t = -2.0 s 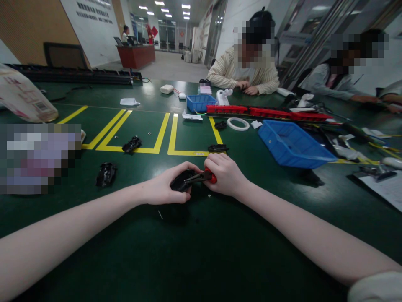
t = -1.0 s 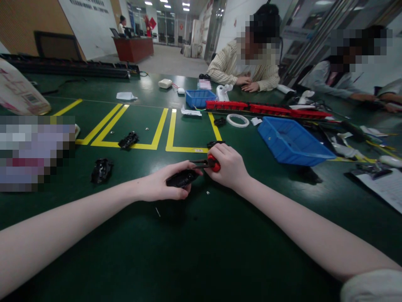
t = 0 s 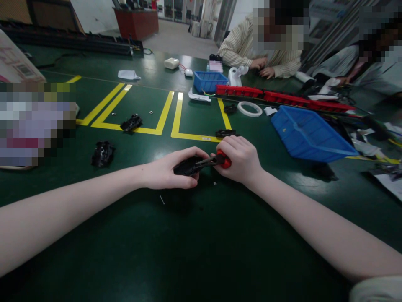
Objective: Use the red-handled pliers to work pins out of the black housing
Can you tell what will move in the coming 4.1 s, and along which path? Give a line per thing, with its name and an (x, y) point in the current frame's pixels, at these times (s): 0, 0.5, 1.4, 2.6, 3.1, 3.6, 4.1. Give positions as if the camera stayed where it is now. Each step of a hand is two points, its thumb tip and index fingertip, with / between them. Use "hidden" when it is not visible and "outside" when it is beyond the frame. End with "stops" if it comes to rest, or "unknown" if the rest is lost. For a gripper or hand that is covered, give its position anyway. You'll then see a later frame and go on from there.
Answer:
red-handled needle-nose pliers: (220, 159) (220, 160) (223, 153) (220, 170) (215, 163) (217, 173) (221, 172)
black plastic housing: (188, 167) (188, 166) (187, 159) (191, 166) stops
left hand: (200, 185)/(211, 162) (199, 183)/(212, 156) (198, 175)/(208, 141) (225, 193)/(231, 178) (219, 181)/(223, 179) (228, 194)/(234, 187) (229, 201)/(239, 186)
right hand: (214, 156)/(217, 155) (215, 157)/(218, 158) (216, 154)/(221, 150) (225, 186)/(221, 159) (218, 207)/(209, 185) (236, 188)/(226, 161) (209, 207)/(229, 155)

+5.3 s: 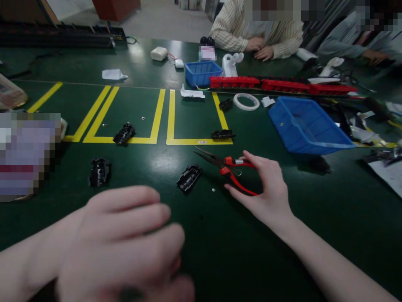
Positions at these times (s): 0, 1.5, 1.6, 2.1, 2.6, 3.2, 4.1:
red-handled needle-nose pliers: (227, 166) (234, 173) (232, 172) (237, 176) (239, 184) (227, 201) (226, 199)
black plastic housing: (188, 178) (184, 193) (183, 193) (183, 194) (184, 191) (181, 193) (181, 193)
right hand: (230, 182)/(239, 154) (239, 196)/(246, 168) (235, 195)/(242, 169) (241, 193)/(245, 167) (244, 199)/(244, 173) (237, 219)/(233, 188) (237, 216)/(232, 191)

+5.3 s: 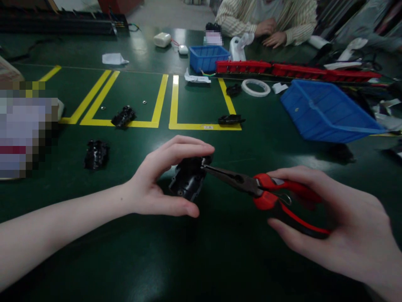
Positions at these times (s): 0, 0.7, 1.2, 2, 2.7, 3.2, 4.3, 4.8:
red-handled needle-nose pliers: (261, 190) (253, 186) (237, 193) (239, 190) (240, 188) (240, 189) (245, 190) (246, 189)
black plastic housing: (189, 178) (189, 163) (185, 165) (188, 163) stops
left hand: (197, 223)/(214, 149) (199, 191)/(205, 135) (173, 138)/(211, 159) (202, 175)/(209, 146) (202, 173)/(211, 149) (202, 171)/(210, 153) (203, 176)/(208, 157) (204, 177)/(207, 159)
right hand: (268, 211)/(270, 177) (257, 205)/(252, 166) (245, 209)/(234, 168) (248, 205)/(238, 167) (252, 201)/(247, 170) (251, 202)/(247, 172) (254, 197)/(253, 171) (257, 199)/(253, 172)

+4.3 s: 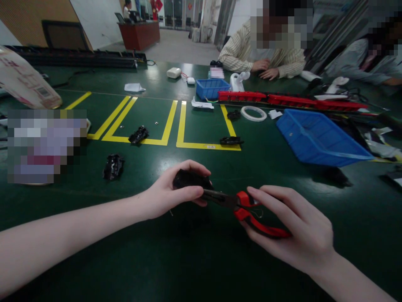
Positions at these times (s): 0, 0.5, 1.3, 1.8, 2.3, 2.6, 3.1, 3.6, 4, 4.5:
red-handled needle-nose pliers: (242, 206) (243, 206) (238, 201) (232, 175) (227, 167) stops
black plastic housing: (192, 181) (193, 180) (195, 184) (190, 171) (188, 165) (189, 167) stops
left hand: (205, 191)/(210, 175) (206, 191)/(209, 176) (207, 194)/(211, 178) (202, 178)/(204, 164) (200, 169)/(198, 157) (201, 173)/(199, 159) (200, 171)/(199, 157) (190, 154)/(200, 158) (192, 163)/(201, 154) (190, 165)/(202, 154)
right hand: (250, 213)/(248, 189) (253, 216)/(248, 190) (248, 209)/(243, 185) (235, 173)/(232, 161) (227, 167)/(224, 158) (226, 167)/(225, 161) (226, 169)/(225, 162) (227, 171)/(226, 165) (229, 170)/(229, 165) (228, 170)/(227, 163)

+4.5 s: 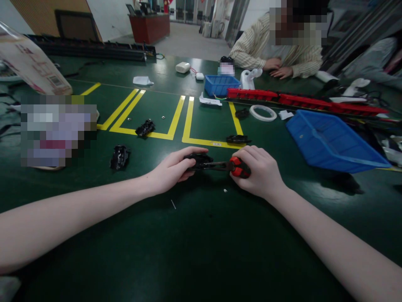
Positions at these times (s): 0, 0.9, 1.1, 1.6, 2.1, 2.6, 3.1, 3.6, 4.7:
black plastic housing: (197, 162) (198, 165) (199, 165) (199, 166) (201, 166) stops
left hand: (196, 160)/(208, 150) (198, 163)/(212, 155) (198, 162)/(211, 154) (199, 163)/(213, 155) (204, 160)/(212, 157) (203, 162)/(212, 158) (204, 165)/(215, 160) stops

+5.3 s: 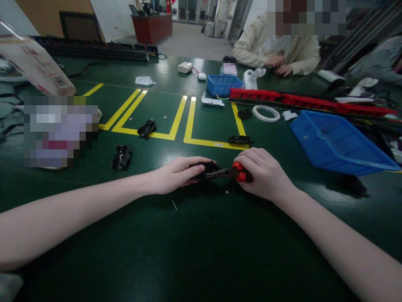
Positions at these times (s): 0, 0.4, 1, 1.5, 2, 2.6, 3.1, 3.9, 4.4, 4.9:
red-handled needle-nose pliers: (236, 171) (235, 175) (235, 172) (235, 169) (243, 177) (238, 176) stops
black plastic housing: (203, 169) (203, 169) (203, 167) (204, 168) (211, 186) (213, 188) (214, 186) (212, 184) stops
left hand: (207, 167)/(217, 163) (205, 166)/(217, 163) (206, 165)/(214, 161) (205, 163)/(213, 156) (215, 177)/(221, 170) (217, 180)/(221, 172) (216, 180)/(222, 172) (215, 179)/(221, 171) stops
right hand: (240, 170)/(232, 165) (239, 175)/(233, 169) (238, 172)/(234, 166) (238, 171)/(231, 158) (239, 174)/(236, 170) (238, 173)/(234, 171) (234, 174)/(234, 175) (232, 174)/(233, 174) (231, 172)/(233, 169) (231, 172)/(233, 169)

